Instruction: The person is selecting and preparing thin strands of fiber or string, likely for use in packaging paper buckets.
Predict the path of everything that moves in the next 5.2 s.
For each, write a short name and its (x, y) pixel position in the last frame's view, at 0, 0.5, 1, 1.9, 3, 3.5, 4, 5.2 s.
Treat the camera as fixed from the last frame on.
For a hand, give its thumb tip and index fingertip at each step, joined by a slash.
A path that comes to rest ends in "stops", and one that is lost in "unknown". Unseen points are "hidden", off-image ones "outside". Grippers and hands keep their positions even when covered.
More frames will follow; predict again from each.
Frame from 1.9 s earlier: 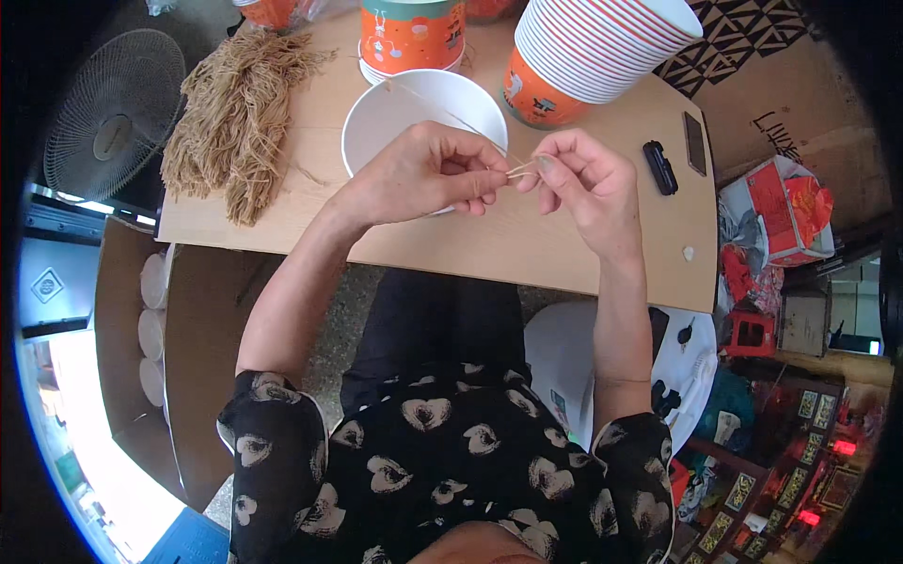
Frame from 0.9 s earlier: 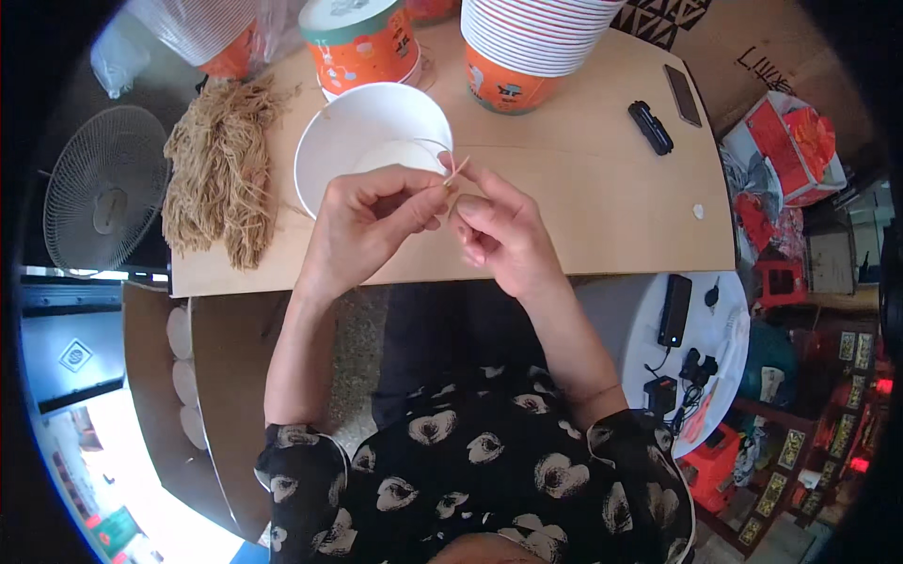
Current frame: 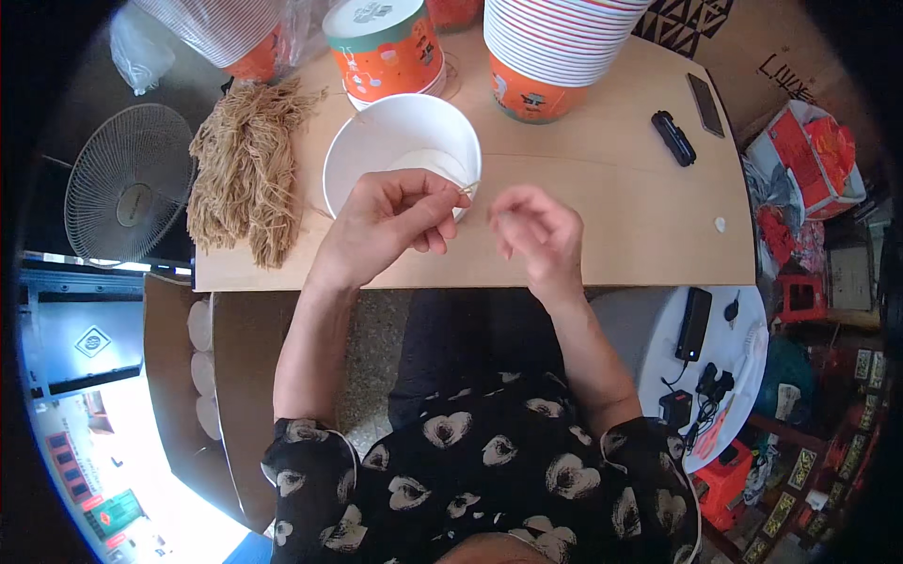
orange paper bucket with white interior: (402, 158) (351, 210) (400, 152) (397, 161) (397, 161) (397, 161) (397, 161) (396, 169)
tan twine strand: (467, 190) (471, 212) (481, 175) (459, 200) (470, 199) (473, 202) (463, 215) (456, 219)
left hand: (453, 198)/(460, 208) (456, 214)/(466, 209) (464, 212)/(468, 212) (455, 198)/(461, 212) (453, 207)/(465, 210) (447, 215)/(461, 211) (455, 203)/(457, 206) (445, 221)/(446, 196)
right hand: (500, 212)/(487, 186) (495, 205)/(459, 207) (496, 188)/(478, 188) (486, 238)/(480, 234) (484, 210)/(478, 190) (486, 209)/(490, 200) (479, 223)/(482, 217) (465, 201)/(460, 208)

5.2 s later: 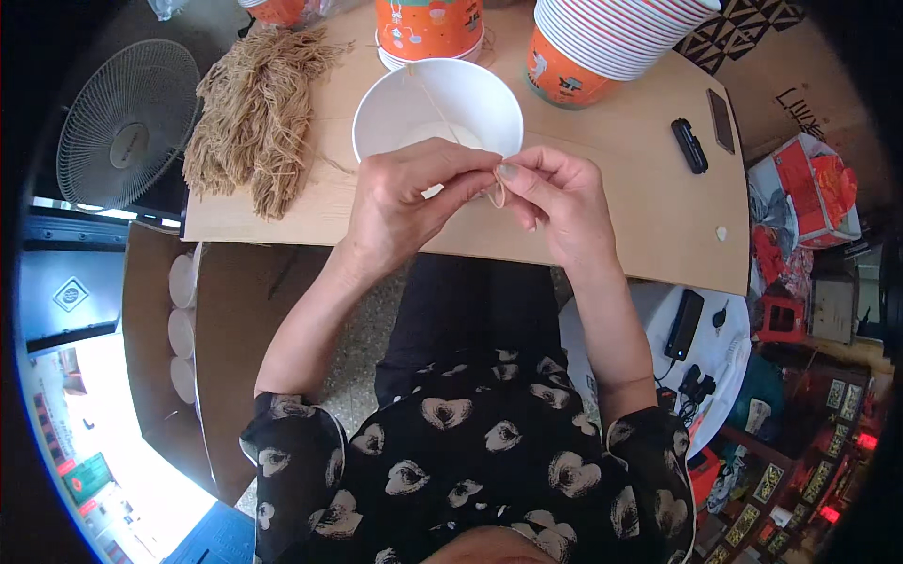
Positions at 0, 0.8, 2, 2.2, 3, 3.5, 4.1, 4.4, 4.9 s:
tan twine strand: (495, 183) (490, 175) (495, 164) (507, 163) (501, 164) (502, 178) (512, 171) (505, 165) (494, 166)
left hand: (484, 183)/(491, 158) (478, 165)/(477, 163) (488, 165)/(492, 167) (495, 172)/(499, 175) (493, 175)/(490, 189) (490, 185)/(487, 194) (493, 184)/(499, 188) (494, 183)/(504, 186) (480, 188)/(487, 179)
right hand: (508, 167)/(499, 173) (483, 190)/(495, 180) (503, 176)/(506, 154) (517, 162)/(516, 148) (528, 160)/(514, 144) (504, 194)/(510, 171) (543, 168)/(534, 163) (529, 154)/(516, 159) (512, 150)/(505, 152)

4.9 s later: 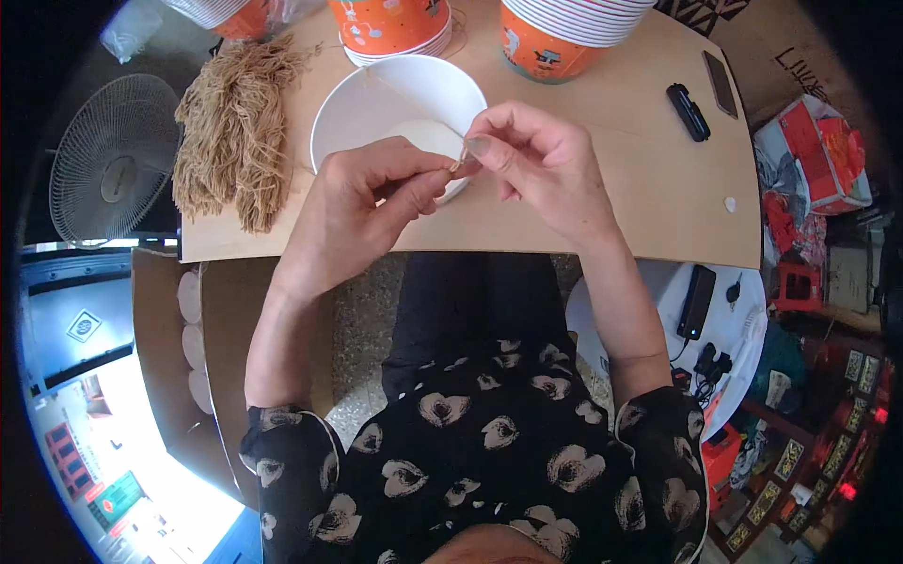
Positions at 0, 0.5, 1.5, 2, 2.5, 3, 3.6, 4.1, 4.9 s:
orange paper bucket with white interior: (399, 124) (399, 124) (400, 122) (388, 121) (380, 127) (373, 137) stops
tan twine strand: (460, 159) (467, 151) (447, 147) (452, 140) (458, 150) (460, 151) (469, 152) (467, 158) (466, 164)
left hand: (446, 186)/(456, 173) (442, 181)/(444, 172) (429, 180)/(441, 160) (427, 156)/(430, 151) (440, 165)/(450, 156) (445, 170)/(453, 159) (450, 168)/(457, 159) (450, 156)/(456, 155) (454, 171)/(459, 159)
right hand: (477, 140)/(472, 142) (480, 138)/(476, 145) (455, 145)/(451, 162) (477, 129)/(463, 122) (468, 167)/(469, 136) (466, 173)/(468, 146) (473, 170)/(477, 156) (470, 175)/(477, 151) (473, 171)/(474, 163)

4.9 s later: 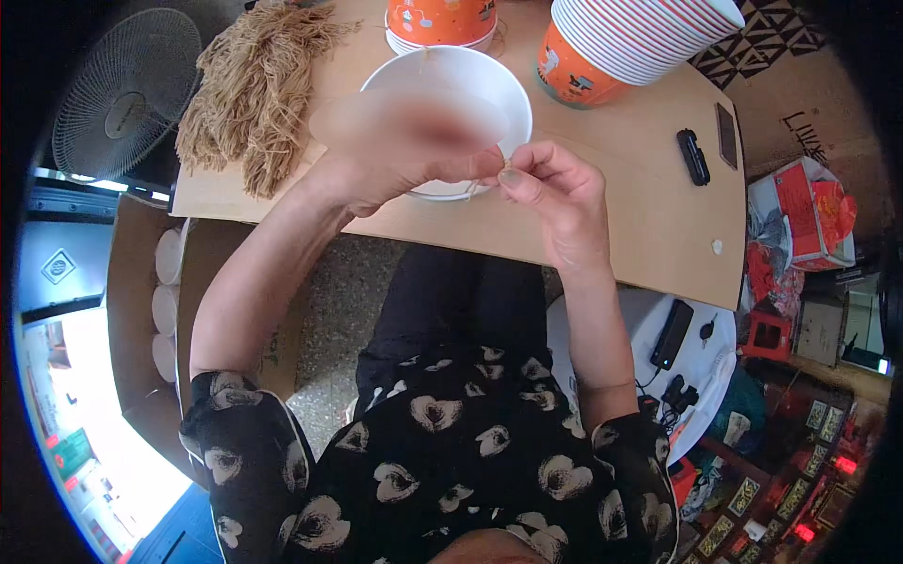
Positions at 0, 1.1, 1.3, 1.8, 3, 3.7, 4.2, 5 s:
right hand: (509, 173)/(509, 165) (527, 162)/(512, 160) (517, 164)/(510, 157) (519, 162)/(512, 160) (513, 162)/(509, 151) stops

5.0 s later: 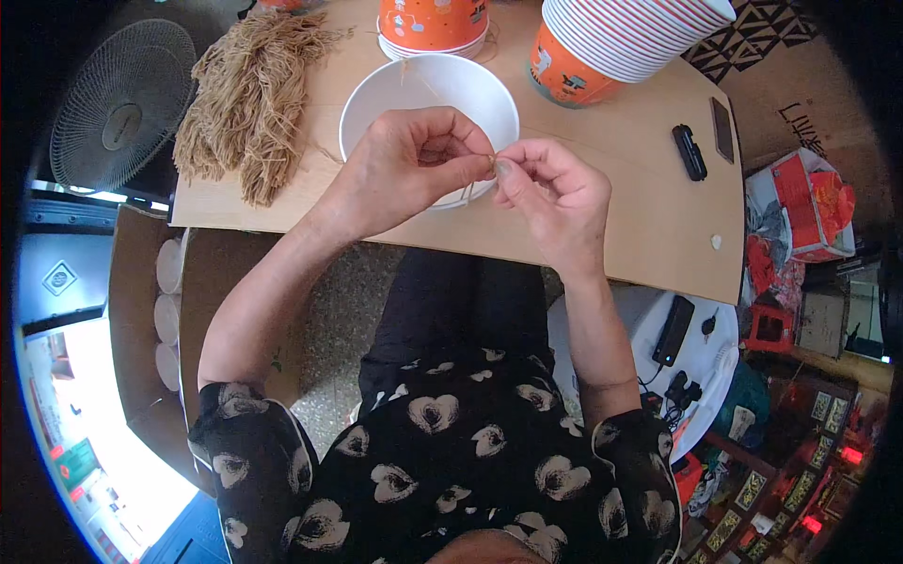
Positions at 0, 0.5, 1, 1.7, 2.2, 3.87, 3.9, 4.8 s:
tan twine strand: (492, 164) (495, 163) (494, 163) (495, 158) (506, 167) (501, 163) (503, 162) (470, 162)
right hand: (501, 167)/(498, 160) (511, 159)/(499, 153) (500, 167)/(496, 163) (515, 157)/(507, 150) (516, 176)/(524, 161) (517, 169)/(520, 155) (517, 167)/(520, 153) (494, 180)/(481, 159)

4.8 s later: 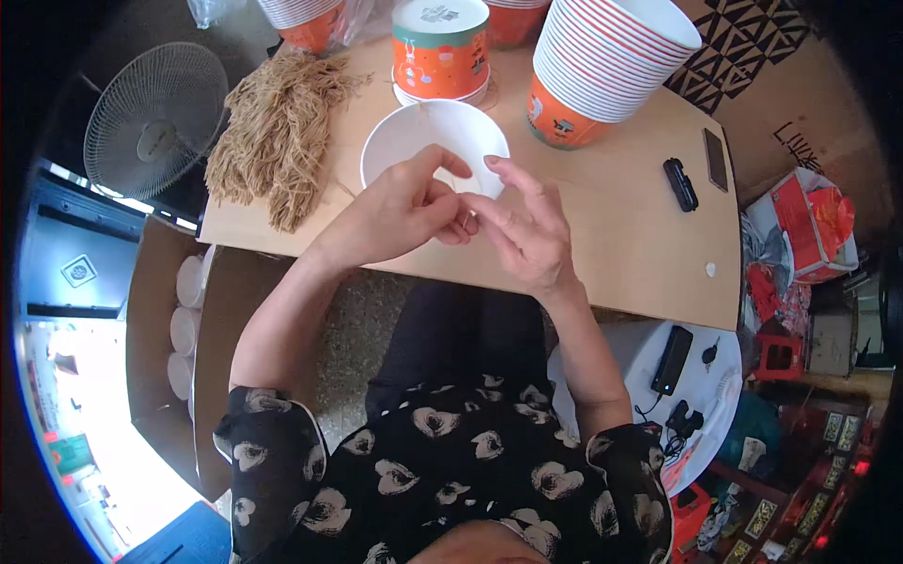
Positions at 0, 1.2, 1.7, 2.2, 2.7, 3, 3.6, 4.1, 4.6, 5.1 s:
orange paper bucket with white interior: (435, 155) (430, 164) (449, 160) (479, 163) (500, 148) (481, 145) (466, 155) (452, 152) stops
tan twine strand: (467, 200) (470, 209) (473, 218) (493, 169) (505, 184) (471, 175) (511, 191) (502, 183) (498, 173) (504, 168)
left hand: (462, 200)/(467, 188) (459, 214)/(457, 184) (457, 214)/(458, 196) (480, 193)/(483, 197) (489, 183)/(496, 187) (464, 196)/(467, 192) (489, 198)/(485, 202) (481, 191)/(478, 198) (479, 171)/(500, 165) (493, 184)/(508, 158)
right hand: (489, 217)/(476, 198) (479, 233)/(489, 219) (499, 240)/(501, 227) (504, 159)/(504, 148) (514, 198)/(502, 173) (480, 195)/(473, 180) (537, 184)/(535, 199) (536, 169)/(529, 196) (533, 180)/(521, 179) (537, 190)/(534, 182)

